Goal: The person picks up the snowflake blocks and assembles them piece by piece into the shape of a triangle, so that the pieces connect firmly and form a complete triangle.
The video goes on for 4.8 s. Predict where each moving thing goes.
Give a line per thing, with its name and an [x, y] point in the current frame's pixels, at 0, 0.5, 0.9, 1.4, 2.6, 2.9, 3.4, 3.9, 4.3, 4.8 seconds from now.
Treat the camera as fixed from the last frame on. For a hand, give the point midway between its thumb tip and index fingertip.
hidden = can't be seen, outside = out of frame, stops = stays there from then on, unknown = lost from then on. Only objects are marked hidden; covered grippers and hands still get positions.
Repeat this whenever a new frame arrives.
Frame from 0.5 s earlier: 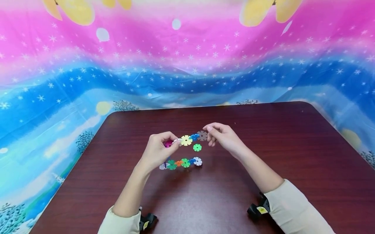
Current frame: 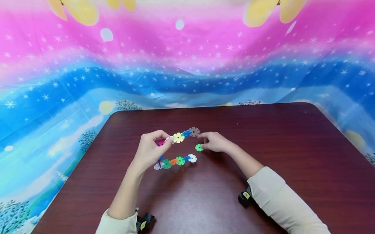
multicolored snowflake block assembly: [174, 151] [173, 149] [173, 149] [175, 150] [181, 152] [181, 152] [194, 153] [206, 161] [199, 153] [195, 145]
green snowflake block: [199, 148] [199, 148] [200, 147] [203, 142] [209, 133] [209, 131] [210, 131] [209, 133] [199, 122] [192, 114]
left hand: [175, 142] [173, 140] [173, 141] [175, 141] [180, 143] [181, 141] [189, 138] [208, 136] [198, 125] [191, 117]
right hand: [201, 143] [201, 148] [203, 148] [208, 142] [213, 131] [212, 131] [212, 130] [212, 128] [236, 127] [224, 141]

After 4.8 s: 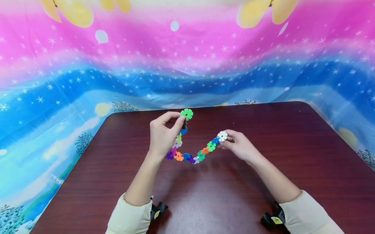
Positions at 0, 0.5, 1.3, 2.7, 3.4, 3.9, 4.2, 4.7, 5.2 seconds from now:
multicolored snowflake block assembly: [191, 145] [193, 150] [195, 154] [197, 156] [203, 164] [205, 160] [206, 155] [211, 146] [212, 153]
green snowflake block: [187, 114] [193, 120] [196, 125] [197, 127] [198, 133] [196, 129] [198, 125] [211, 119] [209, 131]
left hand: [187, 117] [192, 123] [196, 127] [197, 130] [198, 138] [196, 135] [196, 129] [199, 145] [202, 154]
right hand: [220, 140] [211, 137] [205, 140] [206, 142] [208, 145] [216, 148] [222, 151] [226, 146] [225, 151]

